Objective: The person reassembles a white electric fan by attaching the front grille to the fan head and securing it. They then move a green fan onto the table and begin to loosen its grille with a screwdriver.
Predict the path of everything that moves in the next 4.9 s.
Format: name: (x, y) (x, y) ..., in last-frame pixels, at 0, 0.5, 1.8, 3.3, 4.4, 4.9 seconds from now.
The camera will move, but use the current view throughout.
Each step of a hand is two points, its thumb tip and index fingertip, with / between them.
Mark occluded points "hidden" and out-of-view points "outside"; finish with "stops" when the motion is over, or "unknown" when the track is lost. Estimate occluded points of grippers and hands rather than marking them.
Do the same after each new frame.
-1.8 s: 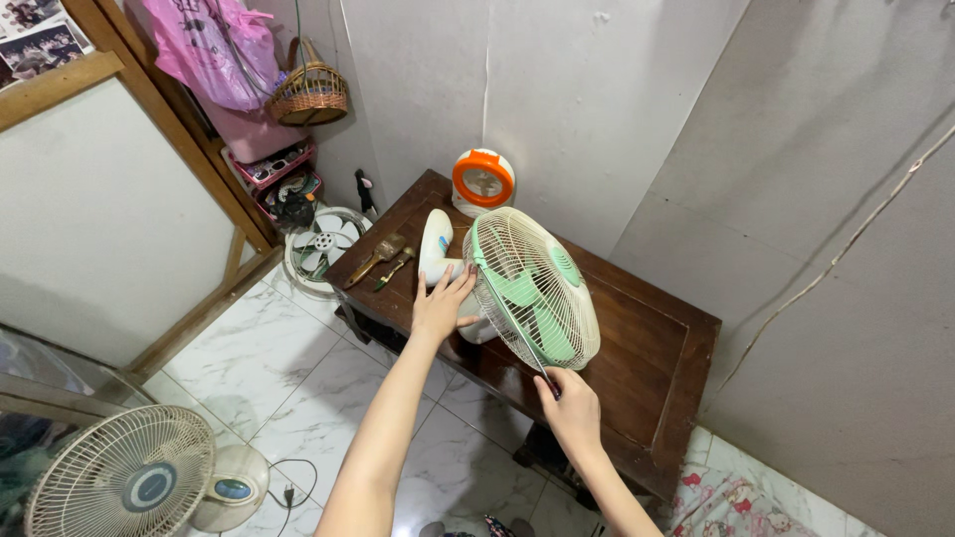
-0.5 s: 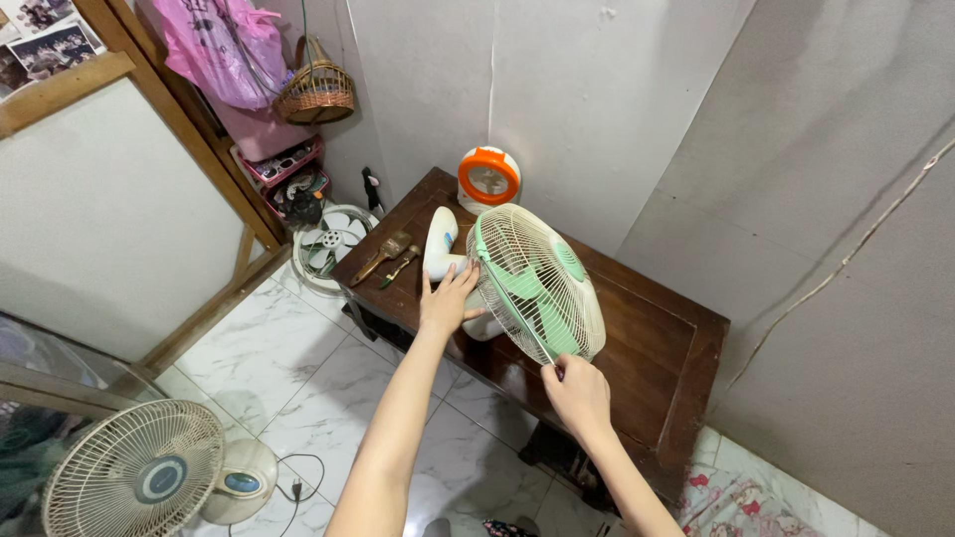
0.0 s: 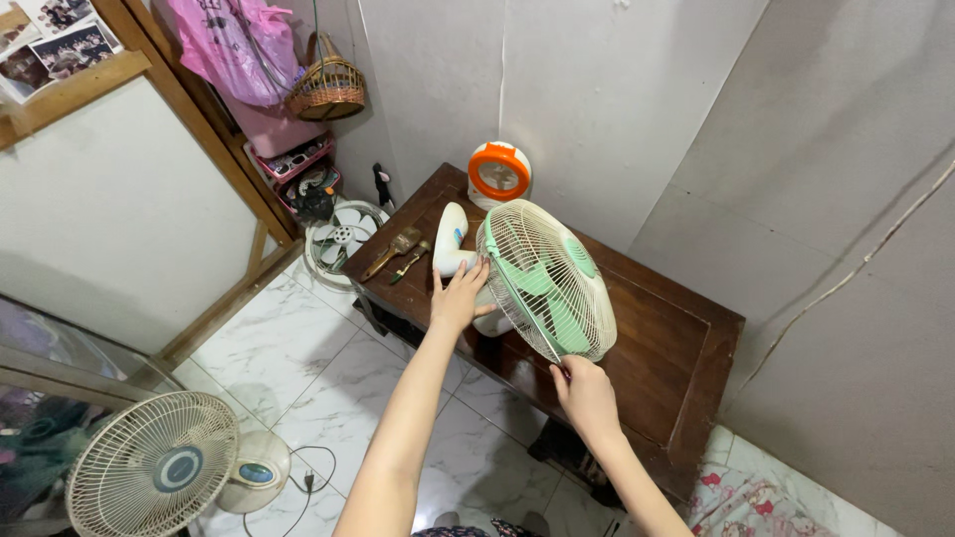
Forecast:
left hand: (493, 309)/(487, 262) (494, 306)/(485, 262) (494, 321)/(490, 281) (491, 339)/(496, 293) stops

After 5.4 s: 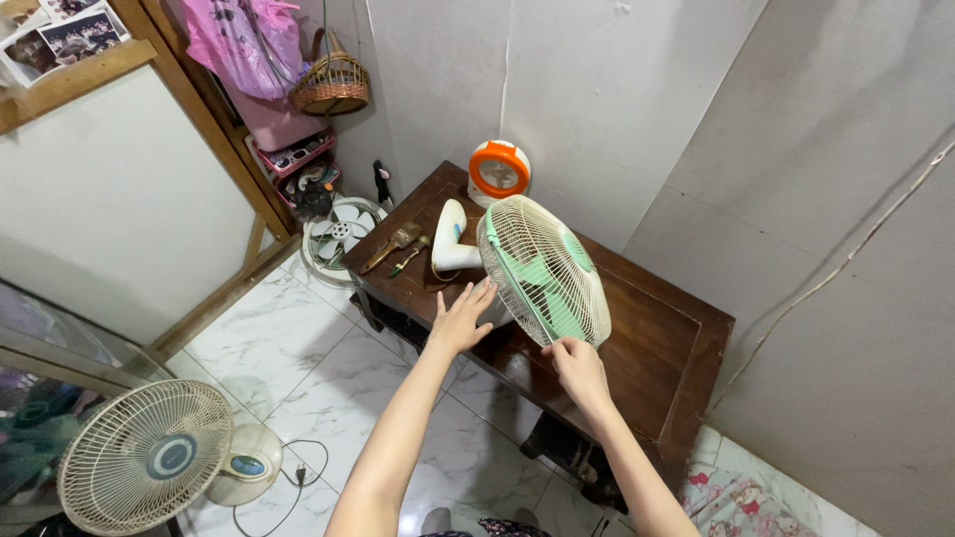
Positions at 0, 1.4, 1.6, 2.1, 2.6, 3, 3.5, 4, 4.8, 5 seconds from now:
long screwdriver with dark handle: (548, 337) (549, 337) (549, 338) (548, 345) (544, 345) (547, 349) (539, 357) (547, 356) (543, 354) (544, 347)
right hand: (555, 346)/(547, 354) (556, 349)/(560, 344) (554, 343)/(554, 342) (546, 360)/(553, 352) (547, 356)/(540, 362) (551, 354)/(547, 360) (538, 368)/(537, 359) (554, 354)/(542, 357) (536, 363)/(548, 358) (541, 355)/(547, 355)

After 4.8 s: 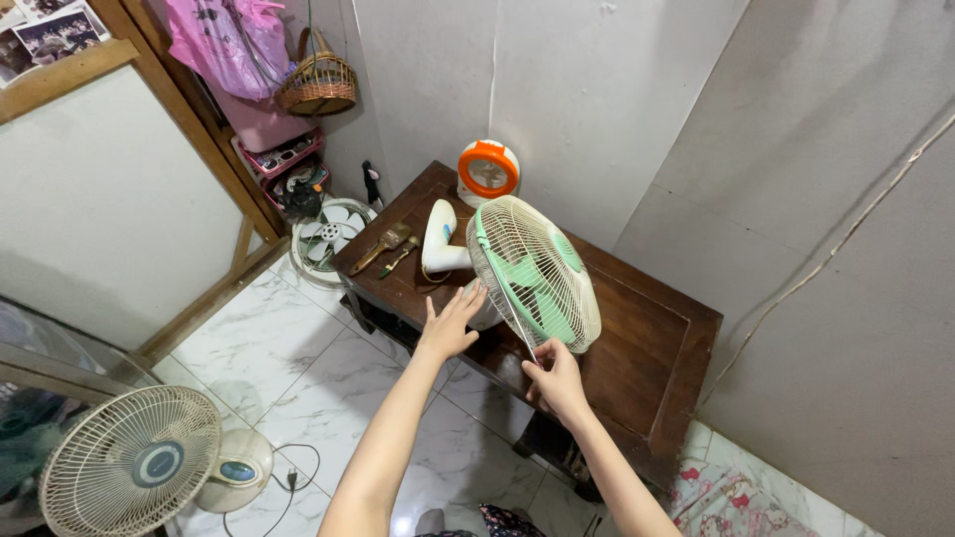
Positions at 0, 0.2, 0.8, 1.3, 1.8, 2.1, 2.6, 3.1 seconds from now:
right hand: (524, 363)/(536, 358) (530, 355)/(536, 355) (519, 364)/(531, 359) (531, 354)/(525, 341) (523, 362)/(533, 353) (535, 353)/(526, 355) (527, 360)/(533, 351) (535, 359)/(530, 348)

